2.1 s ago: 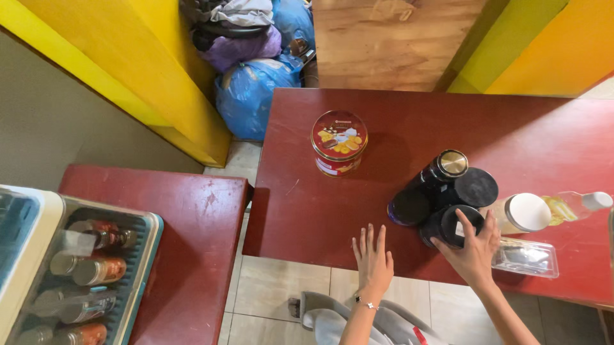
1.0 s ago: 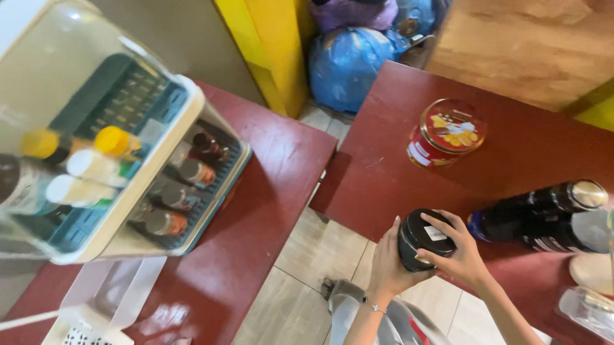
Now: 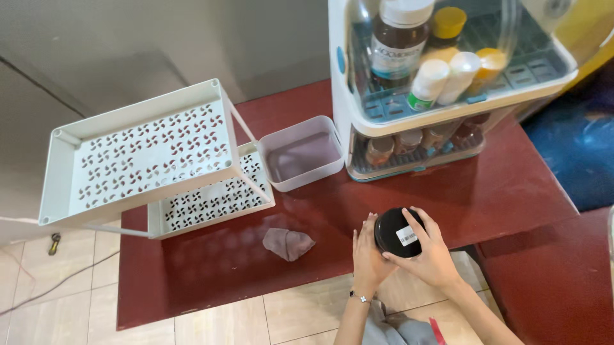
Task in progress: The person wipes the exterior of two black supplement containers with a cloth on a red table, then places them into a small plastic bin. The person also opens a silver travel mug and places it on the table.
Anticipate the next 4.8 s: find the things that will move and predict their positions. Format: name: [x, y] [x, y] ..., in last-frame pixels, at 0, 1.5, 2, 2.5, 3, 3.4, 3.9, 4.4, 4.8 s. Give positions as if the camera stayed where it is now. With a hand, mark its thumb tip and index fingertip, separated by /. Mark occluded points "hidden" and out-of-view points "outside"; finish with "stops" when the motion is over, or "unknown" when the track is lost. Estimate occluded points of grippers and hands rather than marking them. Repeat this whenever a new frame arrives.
black supplement container: [398, 236] [375, 225] [377, 228] [378, 224] [382, 228] [386, 229] [387, 238] [378, 229] [377, 228]
black container lid with barcode sticker: [401, 232] [378, 220] [381, 224] [382, 219] [397, 216] [405, 210] [405, 218] [383, 225] [380, 225]
left hand: [404, 253]/[374, 215] [391, 245]/[354, 211] [393, 247]/[359, 209] [392, 247]/[360, 210] [397, 253]/[362, 209] [399, 251]/[361, 211] [395, 255]/[362, 219] [392, 249]/[360, 209] [391, 248]/[360, 208]
right hand: [387, 257]/[405, 210] [382, 243]/[349, 215] [383, 249]/[359, 197] [368, 243]/[382, 194] [403, 242]/[378, 192] [417, 232]/[394, 187] [413, 245]/[388, 194] [390, 253]/[356, 211] [382, 254]/[359, 204]

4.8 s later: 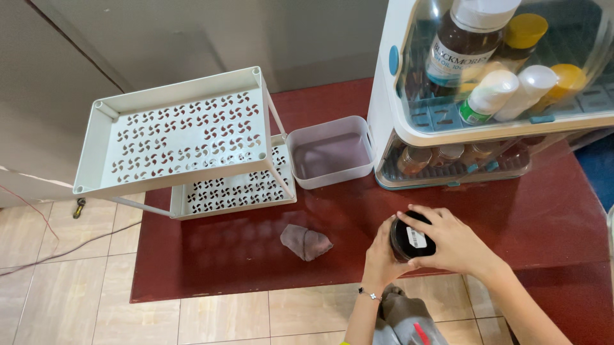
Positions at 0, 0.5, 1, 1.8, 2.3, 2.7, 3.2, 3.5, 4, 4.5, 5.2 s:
black supplement container: [410, 239] [412, 239] [414, 238] [411, 229] [407, 218] [398, 218] [404, 214] [404, 214] [410, 218] [425, 240] [413, 229]
black container lid with barcode sticker: [413, 236] [418, 235] [420, 234] [415, 225] [414, 216] [408, 216] [415, 215] [415, 216] [415, 218] [419, 198] [405, 192]
grey-purple cloth: [306, 241] [306, 241] [306, 241] [306, 241] [306, 241] [306, 241] [351, 209] [419, 210] [431, 204] [456, 216] [428, 231]
left hand: [420, 261]/[393, 215] [424, 266]/[391, 218] [428, 264]/[395, 217] [422, 249]/[390, 217] [417, 248]/[386, 218] [346, 238]/[336, 221] [356, 228]/[347, 206] [422, 231]/[413, 197] [431, 243]/[389, 199] [427, 230]/[386, 193] [446, 262]/[379, 204]
right hand: [414, 266]/[395, 212] [411, 223]/[422, 190] [415, 233]/[413, 203] [398, 242]/[396, 213] [392, 220]/[396, 194] [388, 231]/[391, 198] [430, 210]/[440, 181] [440, 213]/[438, 188] [418, 216]/[424, 194] [426, 237]/[452, 200] [420, 256]/[417, 229]

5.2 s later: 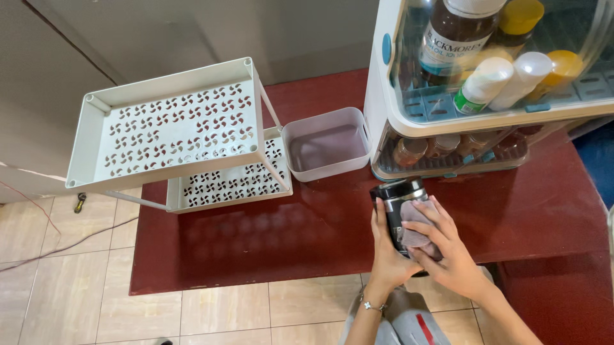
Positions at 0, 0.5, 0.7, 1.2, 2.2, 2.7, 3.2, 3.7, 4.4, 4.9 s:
black supplement container: [405, 225] [404, 230] [419, 236] [417, 237] [394, 239] [394, 238] [402, 241] [404, 238] [408, 243] [415, 250]
black container lid with barcode sticker: [397, 188] [391, 190] [404, 193] [401, 195] [374, 201] [379, 200] [389, 200] [391, 195] [392, 202] [386, 200]
grey-purple cloth: [418, 228] [433, 230] [435, 205] [423, 202] [387, 216] [401, 220] [427, 223] [436, 224] [409, 208] [397, 219]
left hand: [437, 259]/[371, 200] [428, 254]/[367, 203] [442, 263]/[381, 205] [438, 263]/[383, 206] [416, 260]/[360, 210] [419, 262]/[360, 212] [415, 256]/[365, 214] [402, 244]/[367, 210] [407, 246]/[376, 214] [420, 255]/[385, 220]
right hand: [411, 253]/[408, 226] [431, 241]/[426, 214] [424, 215]/[433, 186] [413, 213]/[417, 186] [385, 237]/[377, 211] [402, 234]/[394, 208] [425, 218]/[421, 196] [426, 225]/[429, 201] [405, 214]/[406, 188] [391, 237]/[382, 214]

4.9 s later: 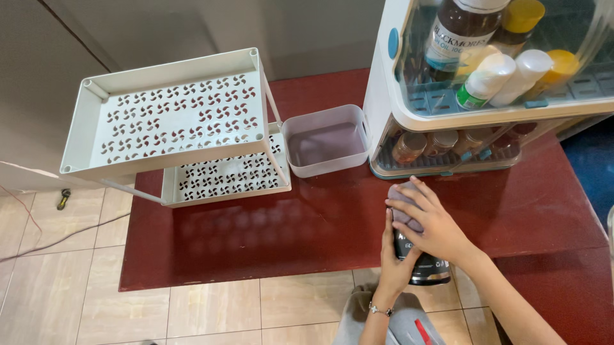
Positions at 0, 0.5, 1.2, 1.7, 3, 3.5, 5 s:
black supplement container: [419, 240] [398, 228] [407, 241] [381, 229] [386, 224] [387, 225] [382, 220]
black container lid with barcode sticker: [391, 191] [385, 190] [397, 200] [369, 190] [377, 187] [372, 190] [365, 187]
grey-purple cloth: [406, 206] [427, 224] [434, 217] [416, 236] [397, 216] [410, 206] [417, 231]
left hand: [424, 245]/[389, 211] [393, 230]/[364, 206] [397, 242]/[374, 211] [372, 232]/[349, 209] [382, 225]/[357, 202] [377, 227]/[354, 207] [372, 225]/[347, 206]
right hand: [397, 226]/[389, 204] [423, 232]/[420, 206] [430, 220]/[430, 194] [409, 251]/[406, 224] [391, 232]/[384, 208] [408, 204]/[405, 190] [411, 238]/[410, 211]

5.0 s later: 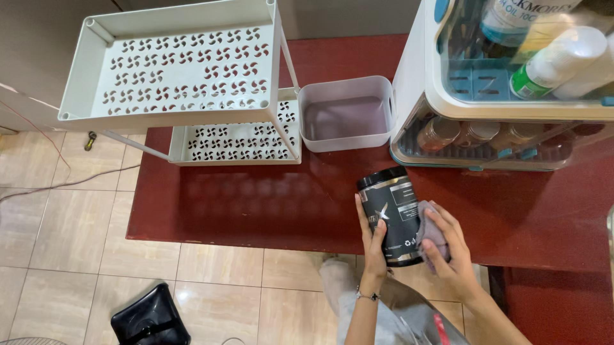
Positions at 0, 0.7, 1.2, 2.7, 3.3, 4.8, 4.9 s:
black supplement container: [394, 217] [395, 219] [420, 229] [419, 233] [415, 231] [427, 231] [433, 234]
black container lid with barcode sticker: [382, 177] [385, 180] [407, 186] [405, 190] [408, 189] [417, 185] [423, 188]
grey-purple cloth: [433, 235] [428, 229] [440, 199] [427, 210] [428, 217] [457, 214] [463, 206]
left hand: [383, 221]/[358, 195] [387, 222]/[363, 197] [406, 232]/[381, 201] [412, 234]/[386, 203] [410, 232]/[385, 203] [412, 227]/[387, 196] [414, 228]/[394, 199]
right hand: [424, 242]/[428, 212] [415, 243]/[424, 211] [427, 210]/[439, 180] [415, 225]/[417, 196] [418, 231]/[419, 205] [456, 218]/[459, 186] [460, 211]/[464, 180]

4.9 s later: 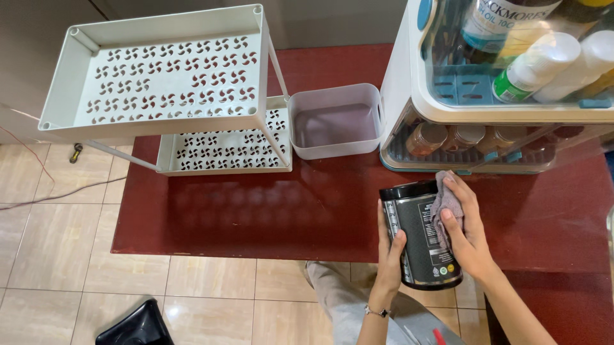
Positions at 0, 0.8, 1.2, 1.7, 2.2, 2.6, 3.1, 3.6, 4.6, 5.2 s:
black supplement container: [420, 235] [405, 231] [425, 237] [414, 238] [418, 242] [407, 235] [421, 243] [391, 234] [401, 229] [414, 242]
black container lid with barcode sticker: [409, 190] [397, 189] [412, 193] [402, 195] [403, 199] [394, 192] [405, 200] [378, 192] [392, 185] [409, 198]
grey-purple cloth: [447, 206] [427, 237] [441, 209] [429, 220] [431, 214] [440, 224] [436, 207] [432, 243] [432, 239] [428, 226]
left hand: [401, 230]/[382, 202] [399, 228]/[371, 201] [413, 233]/[387, 202] [406, 232]/[377, 202] [405, 235]/[380, 206] [392, 229]/[368, 202] [406, 238]/[381, 209] [376, 231]/[355, 205] [389, 227]/[364, 197] [387, 228]/[382, 203]
right hand: [444, 212]/[447, 181] [414, 251]/[417, 220] [432, 218]/[437, 187] [418, 234]/[421, 203] [419, 224]/[425, 193] [431, 225]/[435, 197] [425, 214]/[433, 184] [418, 255]/[425, 222] [421, 249]/[428, 218] [414, 239]/[421, 210]

